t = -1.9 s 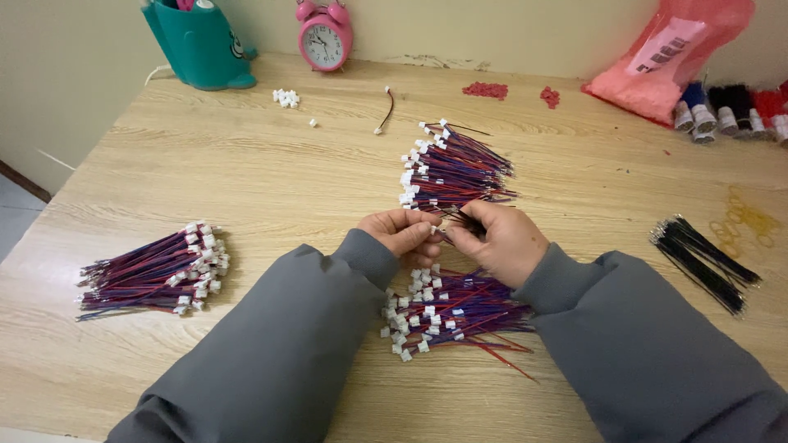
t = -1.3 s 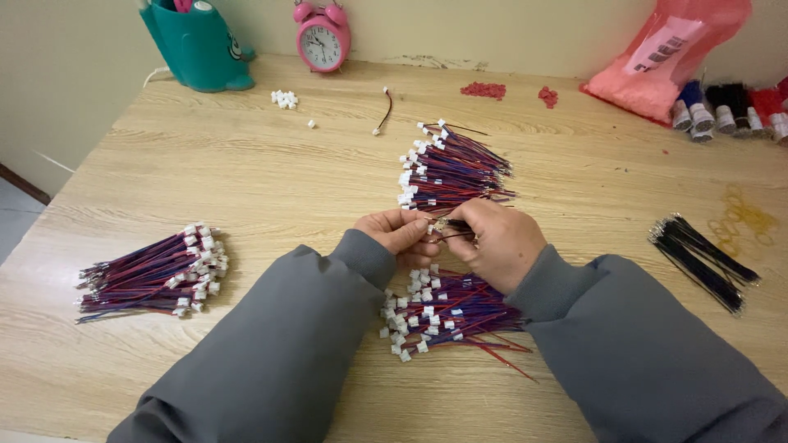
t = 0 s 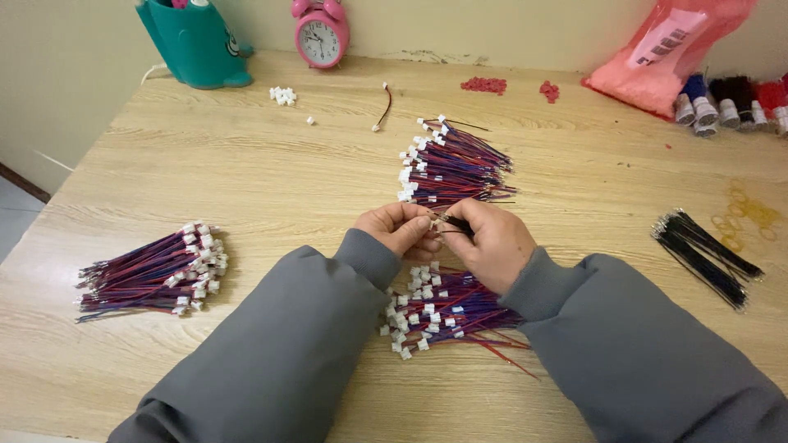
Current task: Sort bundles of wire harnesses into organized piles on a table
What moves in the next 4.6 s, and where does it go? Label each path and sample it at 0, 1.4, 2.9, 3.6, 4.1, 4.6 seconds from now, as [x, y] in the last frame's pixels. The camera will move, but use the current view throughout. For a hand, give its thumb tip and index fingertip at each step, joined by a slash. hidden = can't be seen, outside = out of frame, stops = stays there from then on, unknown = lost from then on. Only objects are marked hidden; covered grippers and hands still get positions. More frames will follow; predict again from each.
bunch of black wires: [459, 225] [470, 212] [487, 214] [469, 220] [474, 219] [464, 230]
red and blue wire harness with white connector: hidden hidden hidden hidden [461, 277] [457, 246]
left hand: [429, 220]/[435, 218] [416, 217]/[417, 201] [448, 274]/[461, 269] [458, 276]/[459, 260] [450, 288]/[445, 282] [433, 233]/[434, 223]
right hand: [445, 233]/[447, 223] [455, 218]/[459, 224] [472, 222]/[478, 210] [467, 227]/[468, 232] [457, 224]/[460, 224] [452, 236]/[449, 236]

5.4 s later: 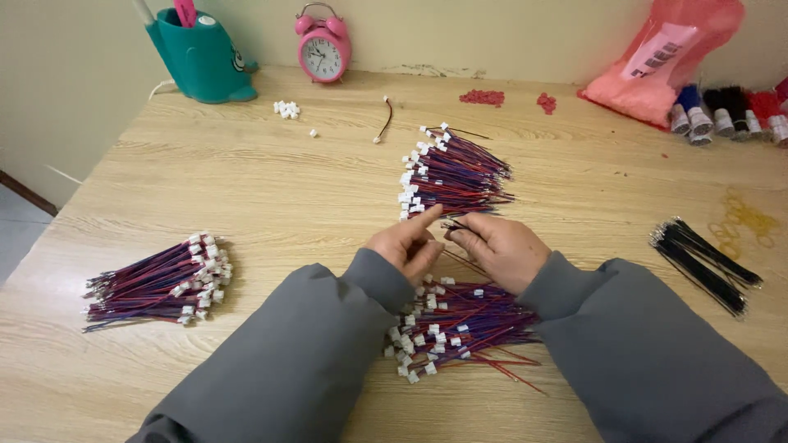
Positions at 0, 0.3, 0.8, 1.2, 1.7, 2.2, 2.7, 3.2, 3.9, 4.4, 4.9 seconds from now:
bunch of black wires: [461, 229] [460, 232] [469, 229] [470, 228] [468, 228] [467, 231] [469, 229] [467, 229] [464, 231] [458, 233] [503, 189]
red and blue wire harness with white connector: [458, 257] [453, 252] [447, 244] [447, 238] [448, 239] [447, 239] [449, 239] [449, 238] [446, 241] [442, 238] [456, 231]
left hand: [435, 249]/[440, 211] [434, 237]/[437, 227] [431, 234]/[434, 230] [425, 232]/[435, 224] [427, 232]/[435, 225] [427, 234]/[434, 224] [429, 236]/[435, 226] [429, 235]/[435, 225] [429, 235]/[433, 227] [433, 235]/[435, 228] [442, 253]/[448, 225]
right hand: [457, 235]/[456, 241] [450, 236]/[456, 247] [452, 235]/[449, 234] [455, 239]/[452, 235] [457, 234]/[455, 239] [456, 234]/[455, 237] [453, 231]/[456, 232] [454, 233]/[457, 234] [450, 234]/[455, 234] [444, 236]/[447, 236] [494, 191]/[488, 194]

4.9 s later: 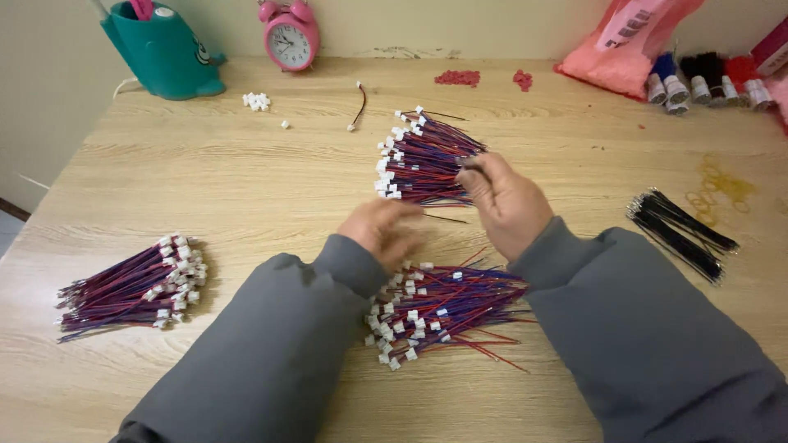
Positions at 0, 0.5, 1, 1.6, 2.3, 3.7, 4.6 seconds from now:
bunch of black wires: [475, 170] [449, 213] [449, 216] [449, 210] [446, 204] [471, 172] [446, 215]
red and blue wire harness with white connector: hidden [445, 257] [421, 234] [423, 233] [423, 230] [426, 216] [419, 218]
left hand: [421, 238]/[426, 210] [427, 258]/[428, 249] [413, 225]/[414, 215] [412, 219]/[413, 217] [410, 217]/[410, 213] [397, 211]/[395, 195] [421, 264]/[423, 258]
right hand: [465, 172]/[462, 176] [435, 215]/[433, 220] [429, 223]/[432, 223] [430, 222]/[431, 218] [431, 213]/[428, 211] [453, 176]/[452, 182] [434, 218]/[434, 218]

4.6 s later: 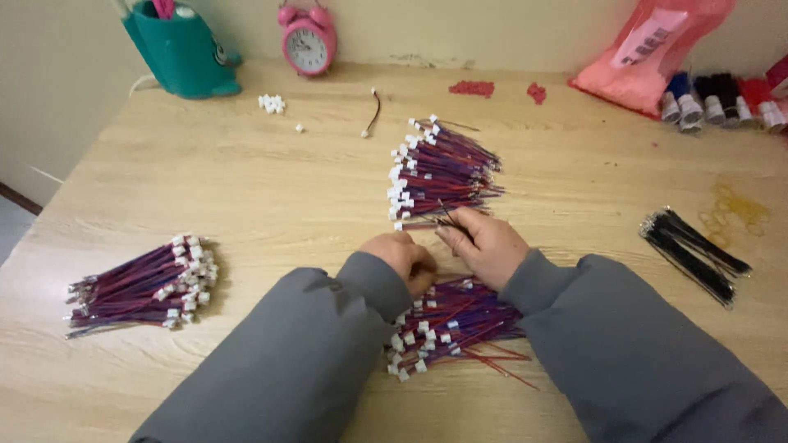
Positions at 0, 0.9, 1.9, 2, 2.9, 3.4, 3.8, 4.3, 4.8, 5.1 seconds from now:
bunch of black wires: [456, 225] [483, 185] [448, 224] [444, 225] [458, 226] [459, 223] [458, 223] [458, 224] [453, 228] [453, 227]
red and blue wire harness with white connector: hidden [445, 260] [443, 244] [441, 246] [438, 234] stops
left hand: [428, 274]/[430, 268] [416, 245]/[425, 232] [422, 229]/[418, 220] [420, 228]/[417, 221] [418, 229]/[417, 216] [418, 231]/[414, 215] [417, 231]/[414, 216] [417, 232]/[416, 217] stops
right hand: [443, 229]/[443, 228] [475, 195]/[465, 193] [441, 229]/[437, 232] [442, 229]/[439, 231] [439, 230]/[440, 228] stops

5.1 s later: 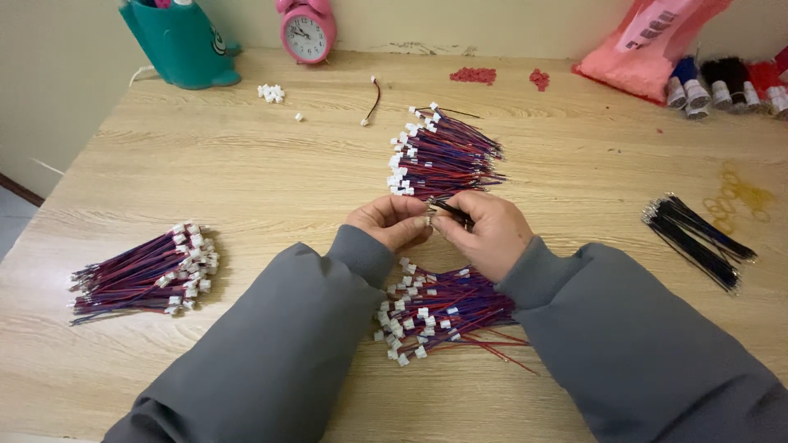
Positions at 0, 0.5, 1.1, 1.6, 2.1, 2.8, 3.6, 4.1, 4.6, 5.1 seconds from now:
bunch of black wires: [456, 214] [490, 168] [471, 217] [470, 218] [475, 190] [464, 211] stops
red and blue wire harness with white connector: hidden hidden hidden hidden [479, 259] [446, 224] stops
left hand: [424, 222]/[422, 208] [410, 206]/[407, 194] [467, 279]/[471, 270] [470, 284]/[465, 268] [471, 271]/[469, 265] [434, 216]/[433, 210] stops
right hand: [440, 220]/[443, 218] [481, 165]/[477, 178] [459, 224]/[459, 220] [460, 222]/[459, 222] [466, 192]/[468, 207] [450, 219]/[452, 216] stops

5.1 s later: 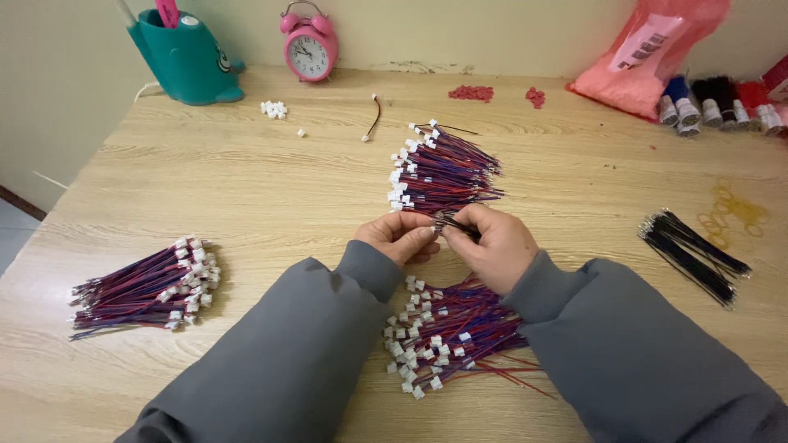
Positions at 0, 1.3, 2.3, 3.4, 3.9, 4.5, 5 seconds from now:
bunch of black wires: [463, 228] [445, 236] [458, 230] [457, 230] [446, 226] [439, 246] [447, 243]
red and blue wire harness with white connector: hidden [441, 282] [446, 254] [441, 243] [446, 244] [434, 240] hidden
red and blue wire harness with white connector: hidden hidden hidden hidden [435, 283] [431, 284] [435, 252]
left hand: [429, 230]/[431, 222] [422, 280]/[425, 269] [416, 230]/[422, 224] [421, 237]/[427, 228] [420, 232]/[424, 222] [410, 282]/[408, 267] [410, 246]/[414, 240]
right hand: [451, 232]/[451, 232] [443, 246]/[443, 248] [445, 235]/[444, 234] [443, 237]/[445, 238] [447, 220]/[447, 223] [437, 251]/[436, 249] [435, 249]/[434, 244]

